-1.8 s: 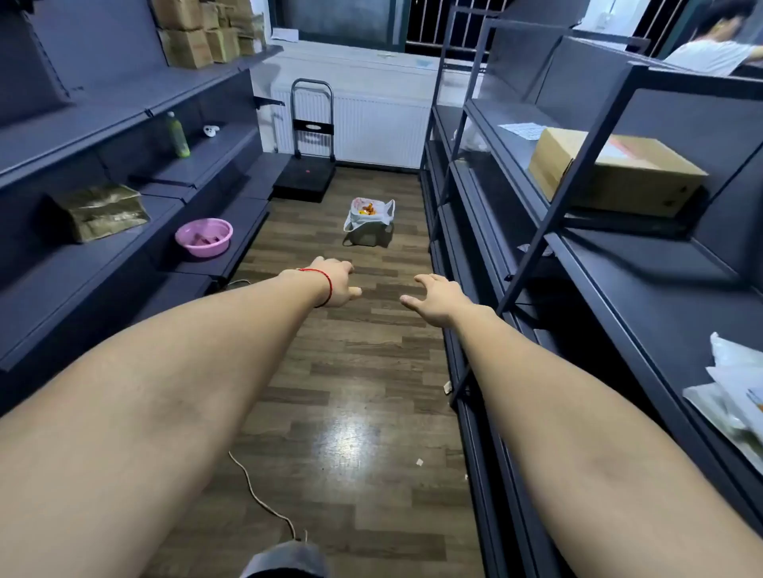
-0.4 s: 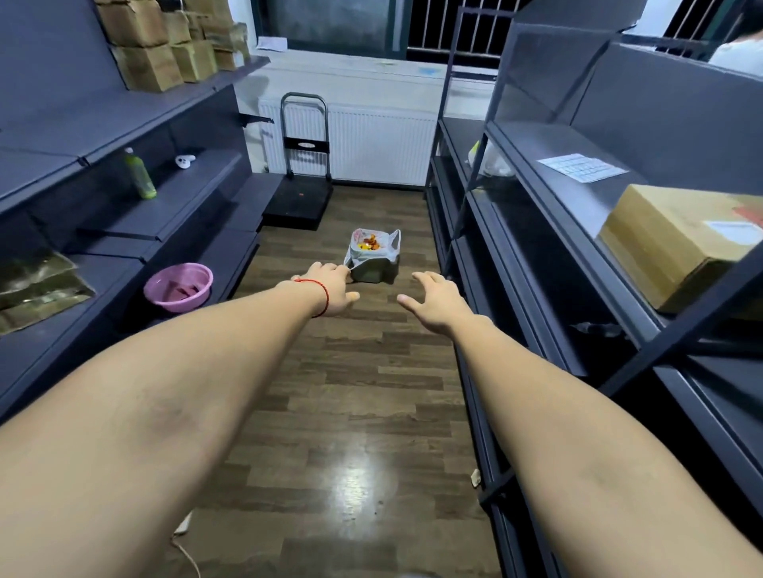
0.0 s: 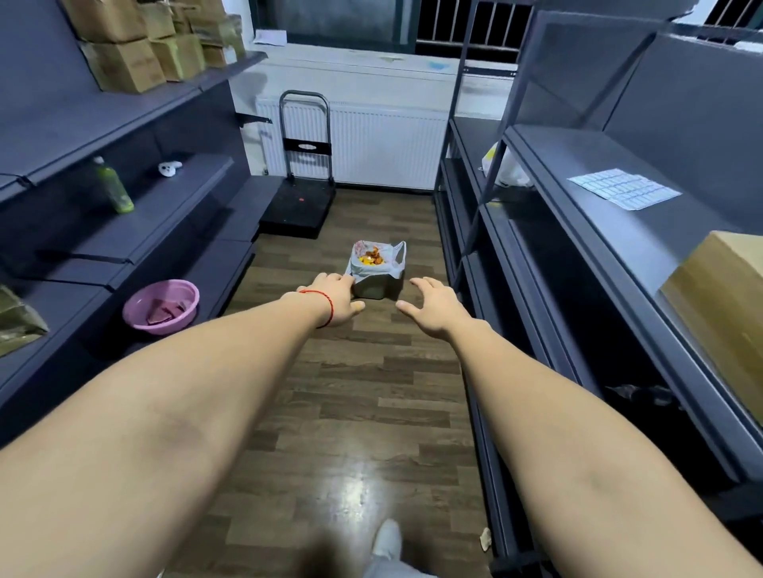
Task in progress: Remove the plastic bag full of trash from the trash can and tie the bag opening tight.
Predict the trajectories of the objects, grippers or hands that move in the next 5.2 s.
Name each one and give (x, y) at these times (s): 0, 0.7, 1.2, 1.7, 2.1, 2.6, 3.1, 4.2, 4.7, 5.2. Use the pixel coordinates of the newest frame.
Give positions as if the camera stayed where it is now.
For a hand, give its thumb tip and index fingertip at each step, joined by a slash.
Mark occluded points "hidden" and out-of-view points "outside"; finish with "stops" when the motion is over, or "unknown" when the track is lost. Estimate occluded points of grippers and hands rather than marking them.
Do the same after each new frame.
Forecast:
white plastic bag full of trash: (377, 259) (377, 259) (377, 259) (377, 259) (377, 259) (377, 259) (377, 259) (373, 243) (374, 219) (373, 220)
left hand: (363, 303)/(349, 284) (379, 221)/(367, 211) (362, 182)/(356, 176) (372, 172)/(365, 170) (377, 169)/(370, 170) (360, 203)/(354, 204) (353, 257)/(348, 259) (352, 252)/(349, 251) (369, 215)/(371, 218) (371, 224)/(371, 223)
right hand: (398, 301)/(414, 280) (399, 222)/(408, 212) (375, 182)/(386, 176) (385, 171)/(393, 168) (393, 173)/(398, 173) (388, 197)/(393, 197) (399, 244)/(404, 244) (391, 240)/(394, 240) (379, 219)/(377, 222) (377, 210)/(375, 210)

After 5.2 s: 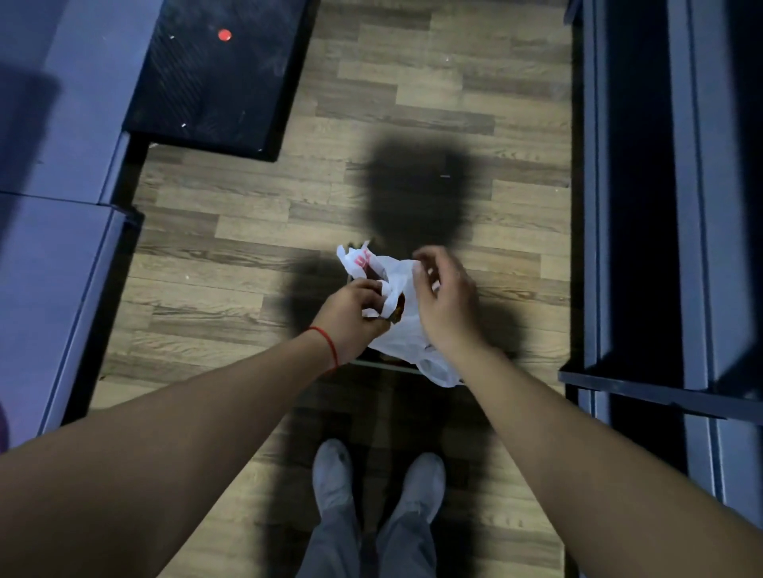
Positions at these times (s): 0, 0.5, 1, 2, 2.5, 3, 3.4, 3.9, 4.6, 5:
white plastic bag full of trash: (399, 312) (388, 311) (401, 289) (393, 316) (399, 316) (405, 315) (407, 315) (401, 312) stops
left hand: (391, 322)/(392, 317) (359, 323)/(359, 322) (381, 324)/(380, 304) (382, 308)/(374, 311) (390, 305)/(387, 317) (402, 319)/(391, 317) (401, 301)/(391, 295) (371, 292)/(373, 282) (313, 323)/(305, 313) (296, 327)/(286, 324)
right hand: (417, 262)/(412, 256) (393, 272)/(391, 260) (380, 342)/(378, 330) (376, 294)/(389, 297) (393, 323)/(408, 325) (401, 308)/(398, 312) (404, 300)/(404, 300) (423, 282)/(419, 276) (473, 288)/(471, 277) (495, 301)/(489, 289)

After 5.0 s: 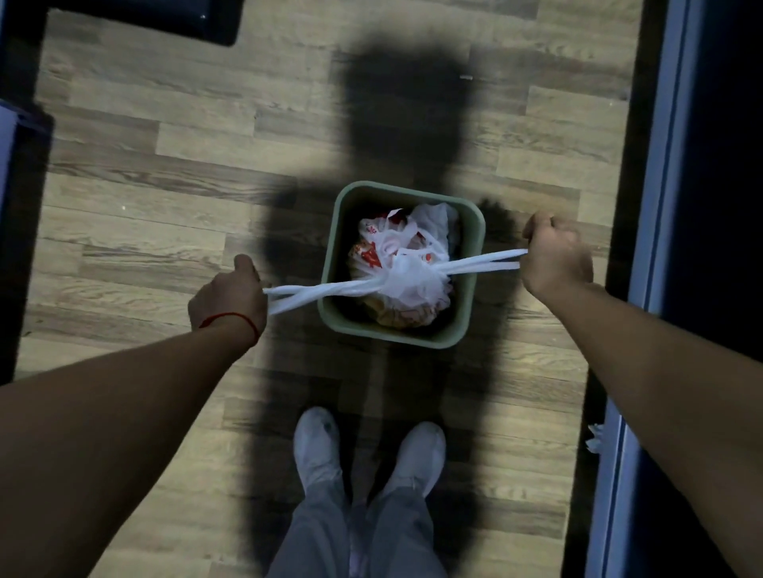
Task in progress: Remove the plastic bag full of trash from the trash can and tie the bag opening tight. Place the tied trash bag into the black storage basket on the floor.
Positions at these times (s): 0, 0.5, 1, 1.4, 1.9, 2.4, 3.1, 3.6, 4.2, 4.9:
white plastic bag full of trash: (403, 268) (413, 250) (396, 254) (414, 256) (429, 341) (386, 346) (419, 301) hidden hidden hidden
small green trash can: (402, 266) (402, 266) (402, 266) (402, 266) (444, 322) (388, 314) (402, 280) (371, 269) (371, 269) hidden
left hand: (259, 281)/(245, 277) (405, 267)/(409, 274) (416, 300)/(413, 283) (327, 310)/(310, 263) (344, 379)/(328, 287) (363, 430)/(364, 361) (425, 425)/(415, 347) (430, 496)/(383, 397) unknown
right hand: (540, 252)/(532, 233) (430, 280)/(405, 260) (391, 278)/(405, 219) (414, 225)/(448, 134) (405, 255)/(437, 151) (350, 302)/(369, 224) (364, 283)/(417, 176) unknown

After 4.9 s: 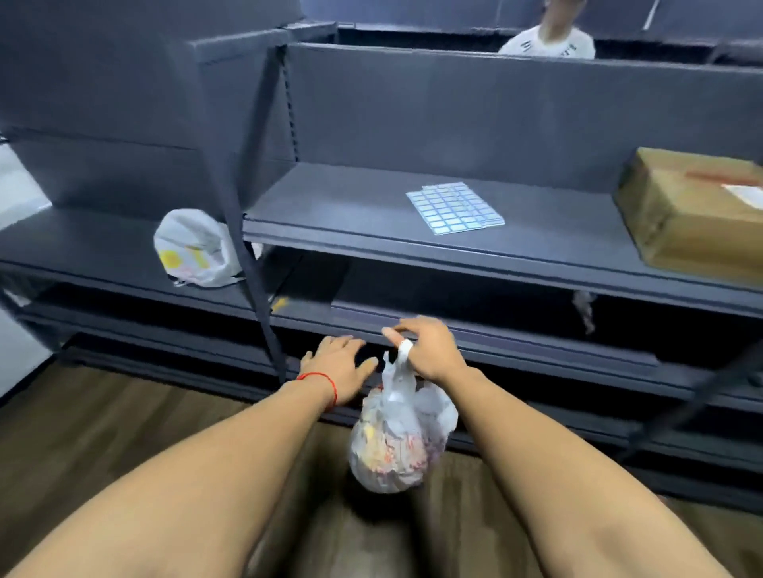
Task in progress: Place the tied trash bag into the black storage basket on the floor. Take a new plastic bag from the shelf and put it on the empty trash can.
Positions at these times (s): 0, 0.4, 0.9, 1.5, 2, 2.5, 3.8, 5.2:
white plastic bag full of trash: (398, 431) (581, 461) outside outside outside outside hidden outside
left hand: (376, 357)/(362, 338) (577, 373)/(562, 348) outside outside outside outside unknown
right hand: (384, 329)/(390, 336) (593, 353)/(590, 353) outside outside outside outside unknown

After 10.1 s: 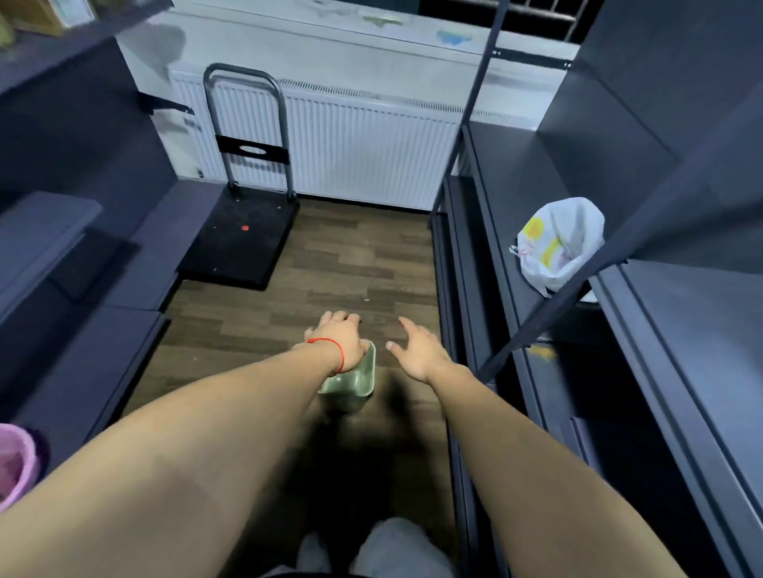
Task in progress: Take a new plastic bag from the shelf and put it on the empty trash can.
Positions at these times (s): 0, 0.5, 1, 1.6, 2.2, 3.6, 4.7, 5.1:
white plastic bag with yellow and red print: (559, 245) (559, 245) (564, 250) (562, 257) (462, 231) (350, 365) (345, 390) (343, 388)
left hand: (367, 342)/(358, 320) (422, 268)/(414, 255) (510, 241)/(509, 227) (510, 239)/(511, 227) (434, 214)/(441, 201) (340, 332)/(339, 319) (328, 337)/(327, 347) (320, 343)/(315, 340)
right hand: (386, 343)/(401, 318) (440, 268)/(450, 258) (540, 236)/(551, 236) (554, 246)/(573, 252) (455, 197)/(453, 204) (383, 326)/(376, 317) (375, 336)/(376, 338) (374, 336)/(372, 343)

